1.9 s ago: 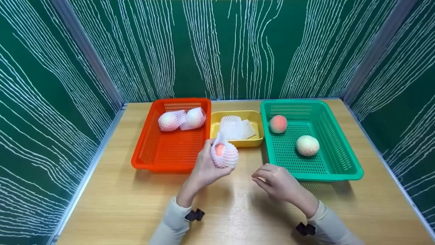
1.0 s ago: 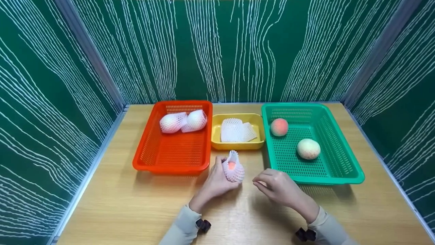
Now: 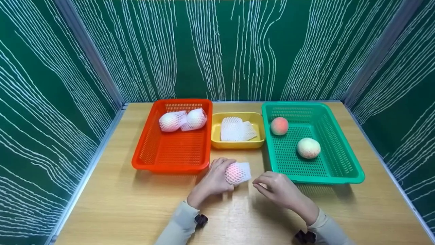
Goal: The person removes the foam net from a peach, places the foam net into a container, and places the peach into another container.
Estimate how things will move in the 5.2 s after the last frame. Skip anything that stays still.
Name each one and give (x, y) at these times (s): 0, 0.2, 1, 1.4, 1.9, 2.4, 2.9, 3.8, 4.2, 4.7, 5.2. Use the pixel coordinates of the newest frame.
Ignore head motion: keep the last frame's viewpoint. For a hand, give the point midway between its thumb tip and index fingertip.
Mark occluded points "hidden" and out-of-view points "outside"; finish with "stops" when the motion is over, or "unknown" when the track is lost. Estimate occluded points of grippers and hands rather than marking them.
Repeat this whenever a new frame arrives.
left hand: (243, 173) (244, 172) (246, 175) (246, 174) (243, 175) (246, 176) (244, 173) (235, 176) (230, 178) (239, 174) (250, 175)

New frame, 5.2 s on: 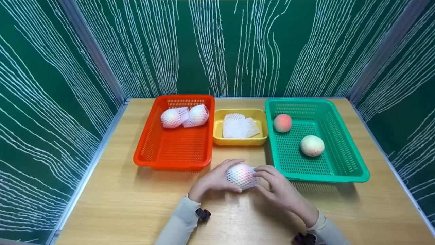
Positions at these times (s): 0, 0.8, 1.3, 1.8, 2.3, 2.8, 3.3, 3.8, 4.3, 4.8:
pink and cream peach: (241, 176) (239, 177) (240, 178) (243, 178) (241, 178) (242, 181) (245, 182) (247, 182) (249, 182) (253, 179)
white foam net: (242, 176) (242, 177) (242, 178) (244, 178) (244, 179) (246, 182) stops
left hand: (252, 173) (252, 175) (252, 175) (254, 175) (253, 176) (255, 179) (258, 181) (258, 181) (255, 179) (252, 176)
right hand: (263, 180) (262, 180) (262, 177) (266, 176) (272, 178) (263, 182) (259, 184) (258, 183) (258, 185) (261, 182)

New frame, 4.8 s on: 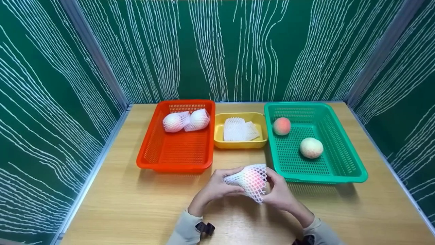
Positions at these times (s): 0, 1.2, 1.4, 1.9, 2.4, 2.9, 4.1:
pink and cream peach: (253, 180) (259, 180) (263, 181) (272, 177) (279, 171) (293, 150) (299, 113)
left hand: (252, 177) (247, 177) (246, 177) (245, 177) (245, 173) (245, 172) (248, 178)
right hand: (261, 183) (269, 178) (271, 179) (281, 177) (288, 170) (302, 149) (305, 107)

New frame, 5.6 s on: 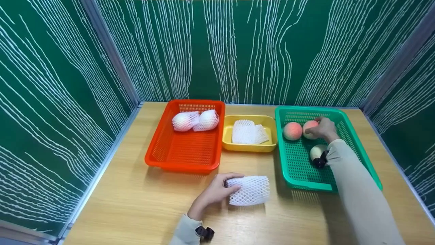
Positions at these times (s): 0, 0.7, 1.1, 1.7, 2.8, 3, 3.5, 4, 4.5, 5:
white foam net: (248, 191) (246, 178) (246, 177) (249, 177) (250, 165) (250, 159) (258, 137) (259, 129) stops
left hand: (251, 180) (243, 175) (247, 174) (249, 174) (251, 165) (252, 159) (261, 141) (265, 132) (270, 135) (268, 140)
right hand: (319, 124) (320, 125) (318, 123) (301, 133) (291, 175) stops

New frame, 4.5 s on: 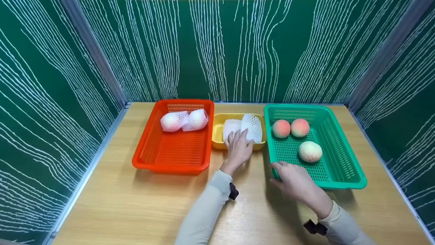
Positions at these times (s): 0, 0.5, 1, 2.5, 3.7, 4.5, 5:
left hand: (259, 133) (257, 139) (256, 138) (261, 140) (221, 149) (199, 146) (190, 133)
right hand: (280, 173) (280, 174) (279, 173) (280, 173) (280, 174) (278, 170) (261, 176)

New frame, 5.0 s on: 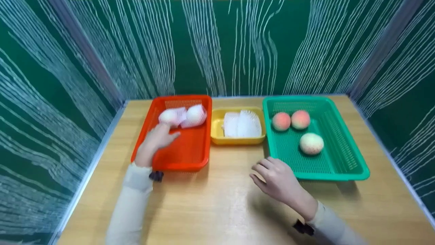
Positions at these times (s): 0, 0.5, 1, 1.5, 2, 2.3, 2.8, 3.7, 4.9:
left hand: (189, 130) (181, 118) (179, 111) (179, 113) (182, 115) (184, 117) (182, 118) (178, 117) (184, 124)
right hand: (261, 171) (226, 175) (207, 170) (204, 166) stops

